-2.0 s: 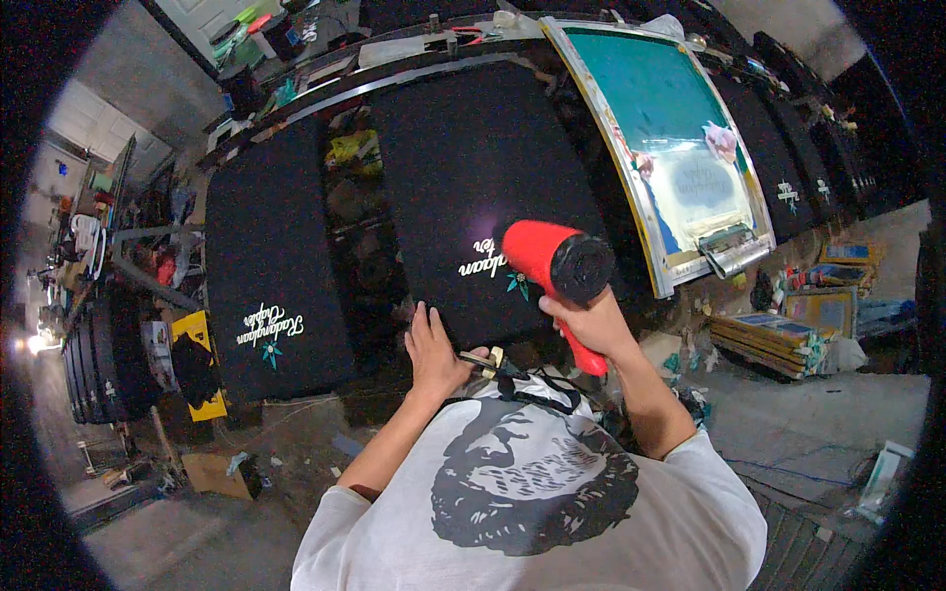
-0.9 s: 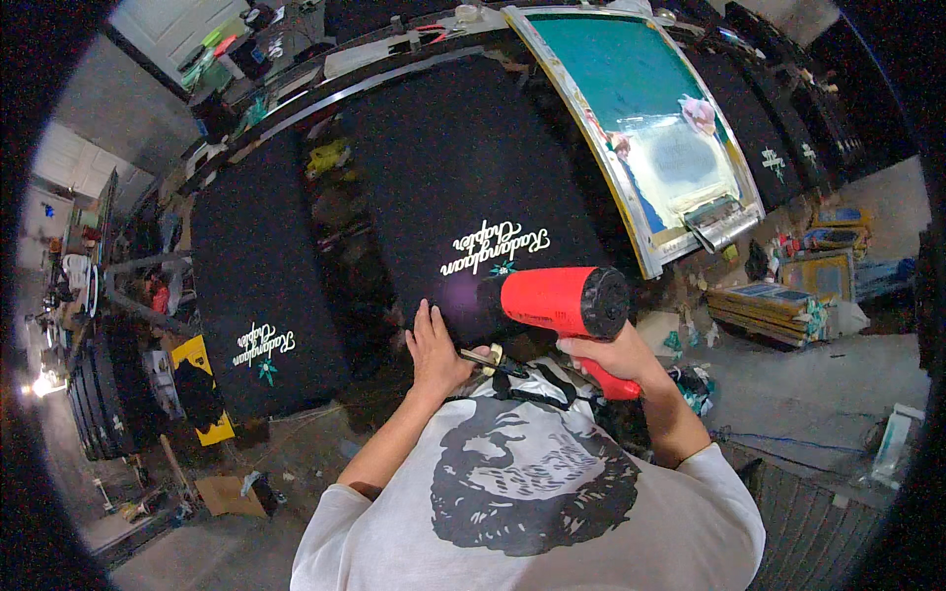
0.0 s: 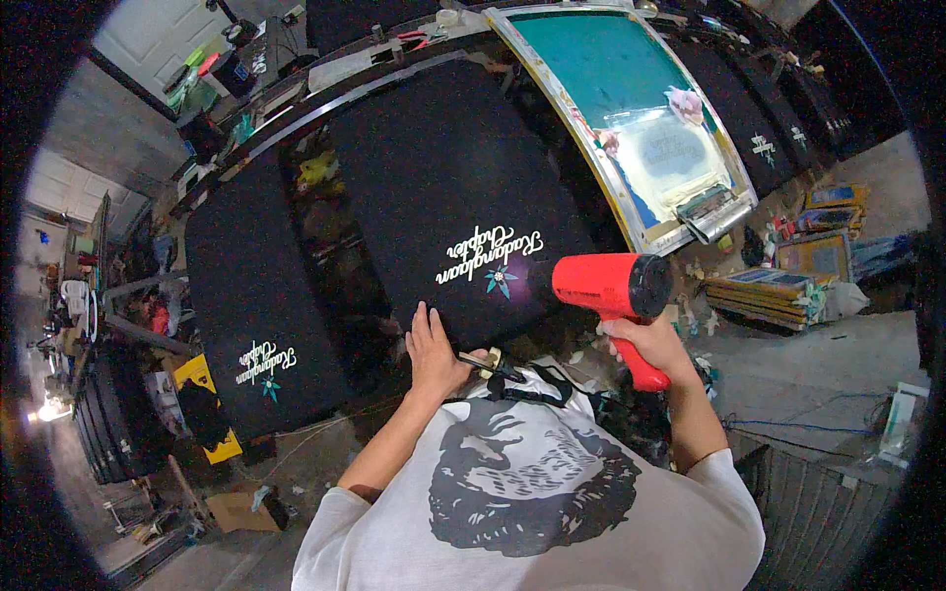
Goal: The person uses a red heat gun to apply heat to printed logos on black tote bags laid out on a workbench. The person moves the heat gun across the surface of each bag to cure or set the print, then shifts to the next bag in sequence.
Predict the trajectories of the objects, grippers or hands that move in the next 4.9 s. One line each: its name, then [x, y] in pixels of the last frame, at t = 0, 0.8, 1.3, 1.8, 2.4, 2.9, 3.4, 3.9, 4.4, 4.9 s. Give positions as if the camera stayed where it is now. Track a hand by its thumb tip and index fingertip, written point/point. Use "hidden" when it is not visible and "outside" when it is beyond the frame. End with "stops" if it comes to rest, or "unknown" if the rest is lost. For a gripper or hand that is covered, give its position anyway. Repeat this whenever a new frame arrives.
red heat gun: [608, 287] [574, 251] [527, 271] [529, 261] [582, 306] [624, 255] [541, 273] [703, 321] [809, 300] [740, 246]
black power cord with beige plug: [491, 362] [486, 357] [486, 357] [486, 356] [490, 358] [495, 359] [494, 356] [523, 347] [613, 313] hidden
right hand: [606, 316]/[609, 301] [557, 301]/[561, 283] [535, 306]/[536, 287] [530, 309]/[534, 290] [593, 340]/[593, 305] [604, 301]/[607, 289] [542, 319]/[545, 301] [704, 375]/[699, 337] [777, 311]/[786, 293] [722, 253]/[730, 247]

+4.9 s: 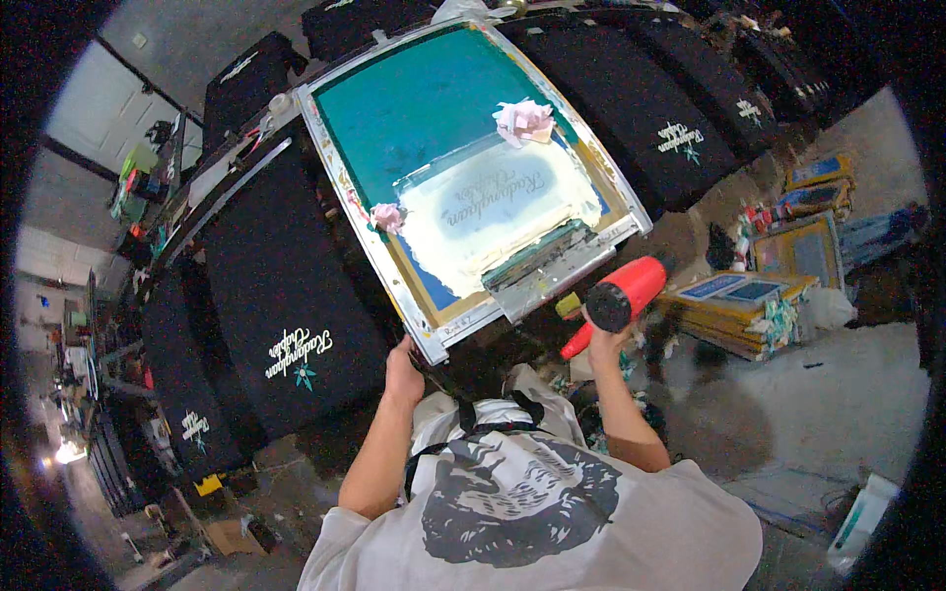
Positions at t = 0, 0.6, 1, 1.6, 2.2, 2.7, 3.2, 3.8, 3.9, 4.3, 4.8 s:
red heat gun: [622, 295] [604, 299] [620, 304] [637, 314] [623, 302] [607, 292] [600, 290] [627, 298] [636, 297] [672, 276] [751, 220]
black power cord with beige plug: hidden hidden hidden hidden hidden hidden hidden hidden hidden [593, 326] [709, 253]
left hand: [412, 330]/[428, 325] [384, 294]/[408, 305] [392, 304]/[418, 316] [391, 311]/[415, 316] [390, 304]/[414, 313] [386, 298]/[404, 304] [388, 297]/[406, 301] [430, 356]/[442, 351] [463, 360]/[474, 360] [601, 338]/[594, 349] [707, 275]/[699, 268]
right hand: [592, 310]/[606, 299] [565, 317]/[577, 305] [582, 322]/[586, 307] [589, 338]/[592, 329] [581, 325]/[582, 310] [568, 314]/[567, 302] [566, 311]/[576, 294] [598, 329]/[607, 312] [607, 335]/[620, 313] [654, 311]/[666, 287] [749, 253]/[742, 241]

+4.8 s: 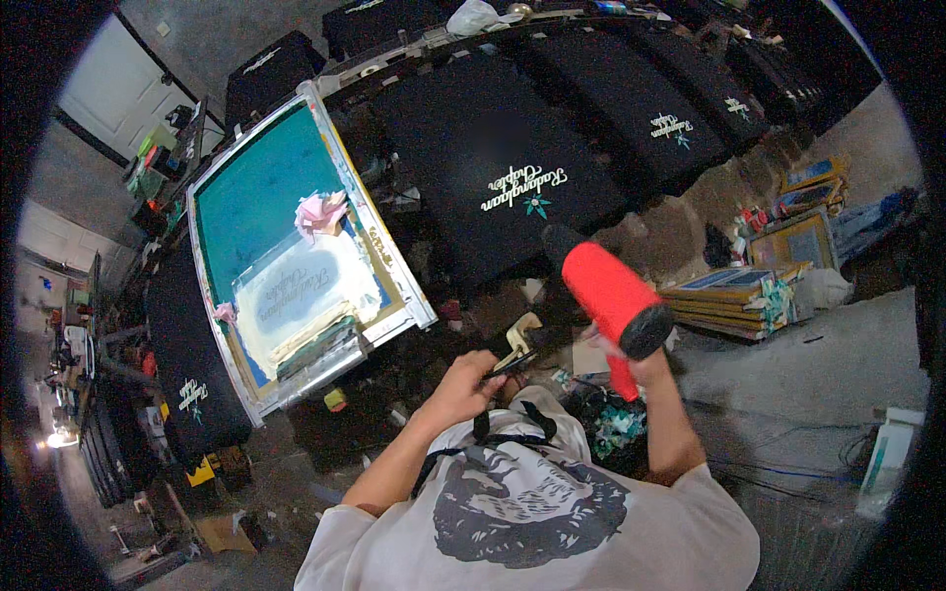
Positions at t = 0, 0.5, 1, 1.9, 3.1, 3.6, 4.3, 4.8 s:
red heat gun: [612, 297] [649, 176] [602, 201] [594, 186] [560, 188] [575, 170] [574, 190] [564, 217]
black power cord with beige plug: [514, 352] [539, 334] [549, 292] [547, 274] [548, 274] [545, 271] [540, 272] [538, 278]
left hand: [500, 382]/[495, 371] [516, 332]/[530, 309] [532, 286]/[477, 250] [530, 270]/[471, 240] [537, 269]/[477, 241] [531, 269]/[474, 242] [528, 271]/[469, 249] [525, 275]/[469, 251]
right hand: [598, 346]/[594, 327] [639, 206]/[636, 211] [604, 233]/[602, 230] [584, 220]/[589, 214] [564, 209]/[565, 202] [564, 208]/[565, 198] [568, 226]/[568, 211] [571, 242]/[565, 216]

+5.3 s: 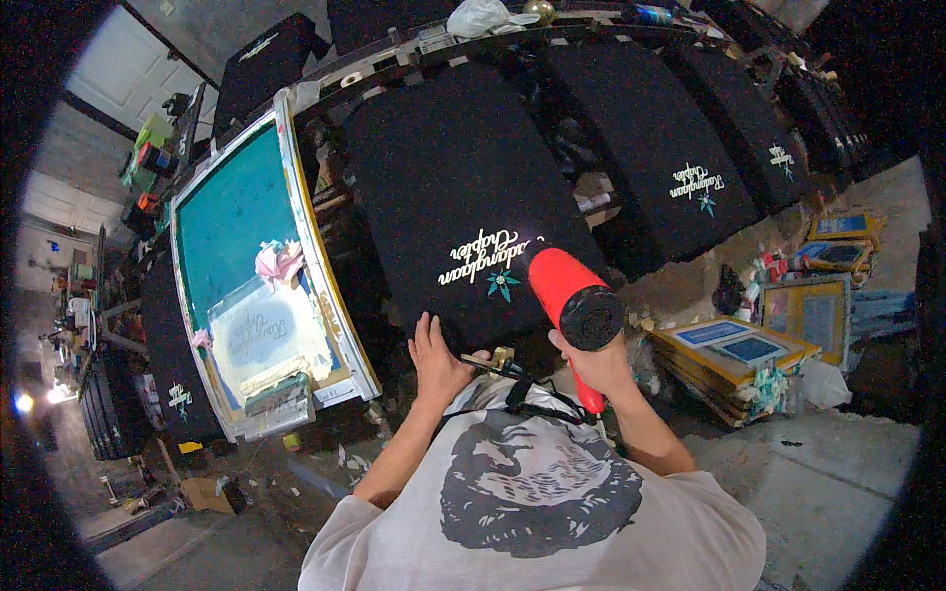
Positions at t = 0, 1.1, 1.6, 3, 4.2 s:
red heat gun: [573, 298] [597, 308] [577, 280] [579, 279] [780, 215]
black power cord with beige plug: [501, 359] [508, 361] [506, 361] [499, 361] [703, 301]
left hand: [484, 355]/[433, 317] [494, 354]/[447, 313] [491, 353]/[437, 314] [489, 354]/[428, 316] [690, 295]/[668, 241]
right hand: [544, 348]/[554, 323] [587, 341]/[594, 328] [552, 326]/[560, 316] [567, 326]/[574, 315] [771, 240]/[767, 233]

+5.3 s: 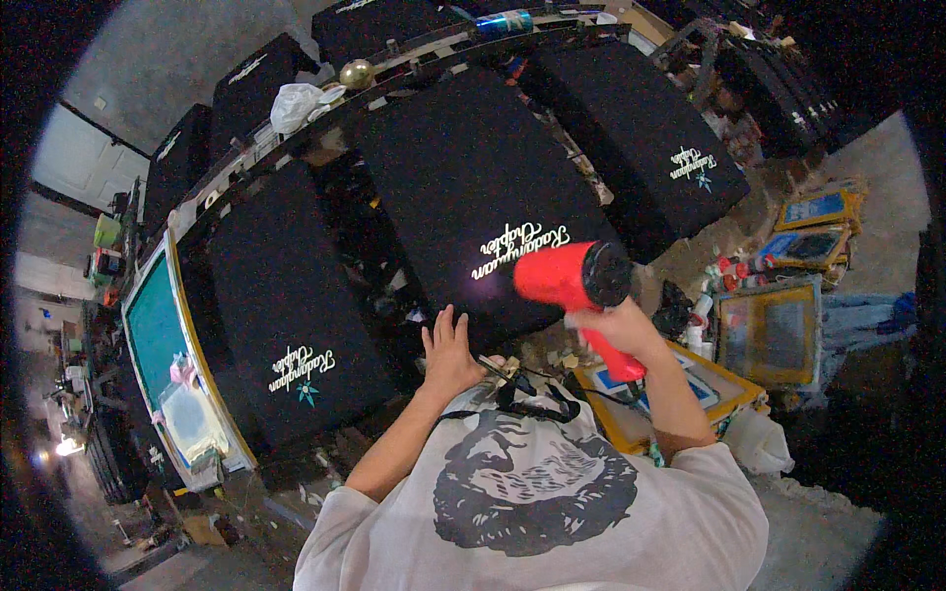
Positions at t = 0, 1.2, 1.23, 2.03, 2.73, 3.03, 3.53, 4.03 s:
red heat gun: [572, 278] [585, 247] [598, 240] [642, 257] [584, 262] [583, 239] [594, 277] [703, 235]
black power cord with beige plug: [507, 371] [507, 368] [510, 368] [548, 357] [527, 357] [517, 353] [526, 357] [611, 329]
left hand: [500, 361]/[460, 315] [500, 362]/[463, 315] [501, 361]/[464, 314] [534, 357]/[487, 314] [512, 352]/[456, 316] [503, 350]/[447, 314] [519, 351]/[468, 299] [597, 324]/[554, 274]
right hand: [572, 315]/[572, 299] [575, 288]/[577, 274] [582, 282]/[584, 267] [633, 296]/[633, 278] [576, 306]/[577, 292] [566, 280]/[571, 269] [597, 311]/[597, 282] [703, 268]/[698, 252]

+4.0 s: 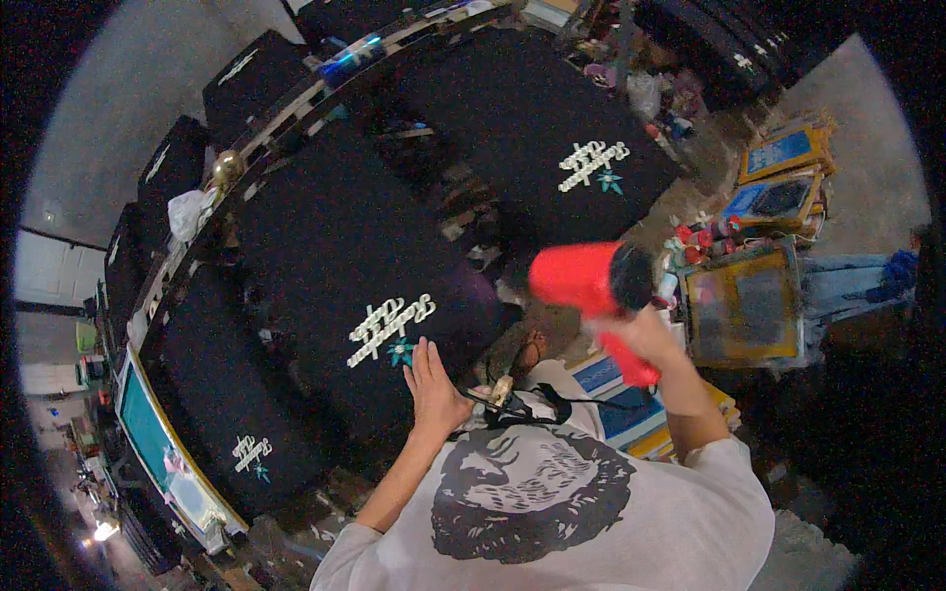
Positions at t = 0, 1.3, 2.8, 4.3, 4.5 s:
red heat gun: [590, 279] [681, 180] [680, 175] [665, 147] [658, 184]
black power cord with beige plug: [501, 392] [609, 281] [615, 265] stops
left hand: [485, 388]/[429, 345] [591, 273]/[563, 226] [598, 264]/[560, 223] [611, 255]/[555, 238] [608, 258]/[552, 243]
right hand: [588, 326]/[587, 300] [683, 211]/[678, 190] [687, 195]/[682, 182] [669, 182]/[660, 162] [675, 210]/[656, 186]

